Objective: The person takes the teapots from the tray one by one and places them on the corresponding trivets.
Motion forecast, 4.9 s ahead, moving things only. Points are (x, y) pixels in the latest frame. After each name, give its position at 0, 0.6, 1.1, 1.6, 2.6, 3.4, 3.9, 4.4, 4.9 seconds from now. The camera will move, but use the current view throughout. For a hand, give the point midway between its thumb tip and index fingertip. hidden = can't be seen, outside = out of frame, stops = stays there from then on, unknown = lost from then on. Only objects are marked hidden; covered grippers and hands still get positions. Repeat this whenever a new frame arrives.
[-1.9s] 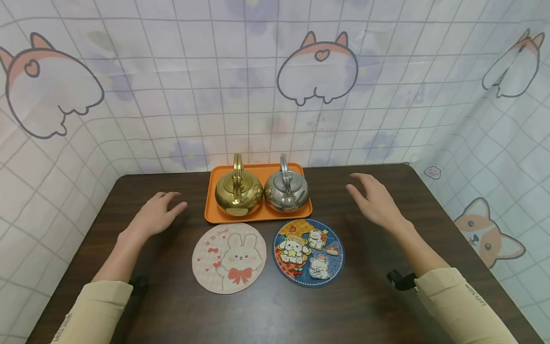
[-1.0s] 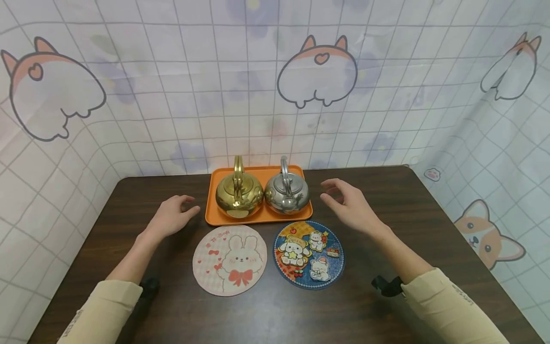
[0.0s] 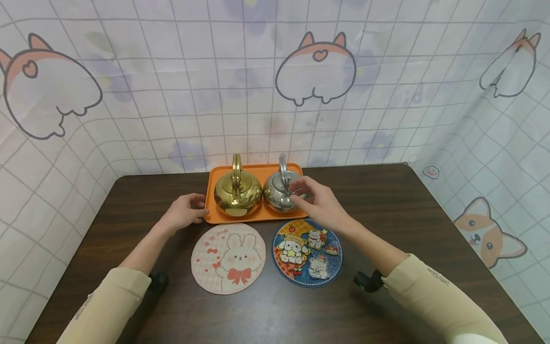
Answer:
gold teapot: (237, 192) (237, 192) (237, 192) (237, 192) (237, 193) (236, 193) (236, 193) (236, 196) (235, 204)
right hand: (289, 191) (269, 187) (253, 182) (244, 177) (238, 179) (237, 178) (238, 177) (240, 180) (239, 189)

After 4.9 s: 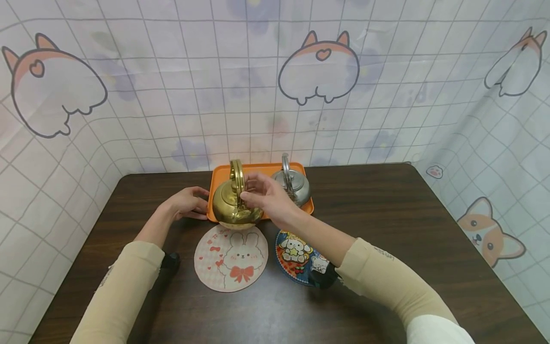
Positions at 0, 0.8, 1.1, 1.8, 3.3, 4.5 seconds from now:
gold teapot: (237, 203) (234, 216) (232, 223) (228, 235) (227, 241) (227, 241)
right hand: (242, 188) (238, 203) (234, 212) (229, 226) (246, 232) (287, 190)

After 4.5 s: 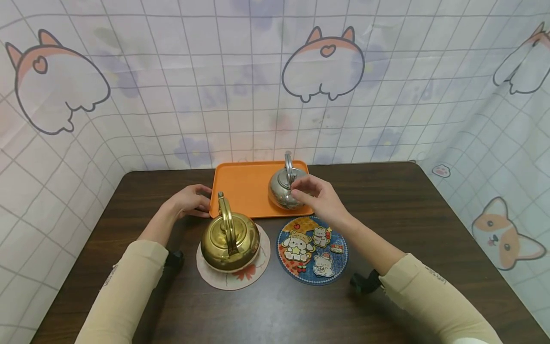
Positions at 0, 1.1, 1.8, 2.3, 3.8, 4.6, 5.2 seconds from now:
silver teapot: (290, 186) (291, 187) (291, 186) (291, 187) (296, 185) (300, 191) (305, 201)
right hand: (291, 190) (289, 173) (291, 174) (293, 175) (303, 174) (307, 180) (313, 190)

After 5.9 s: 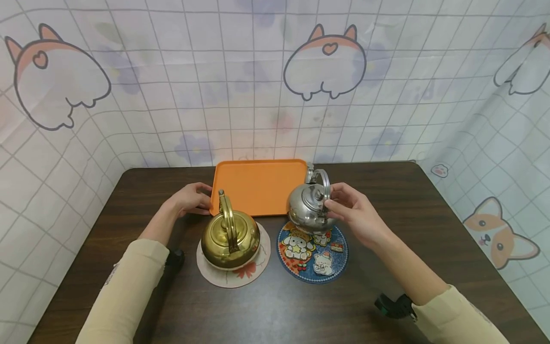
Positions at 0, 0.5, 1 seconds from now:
silver teapot: (311, 205) (314, 215) (317, 222)
right hand: (322, 197) (326, 208) (328, 215)

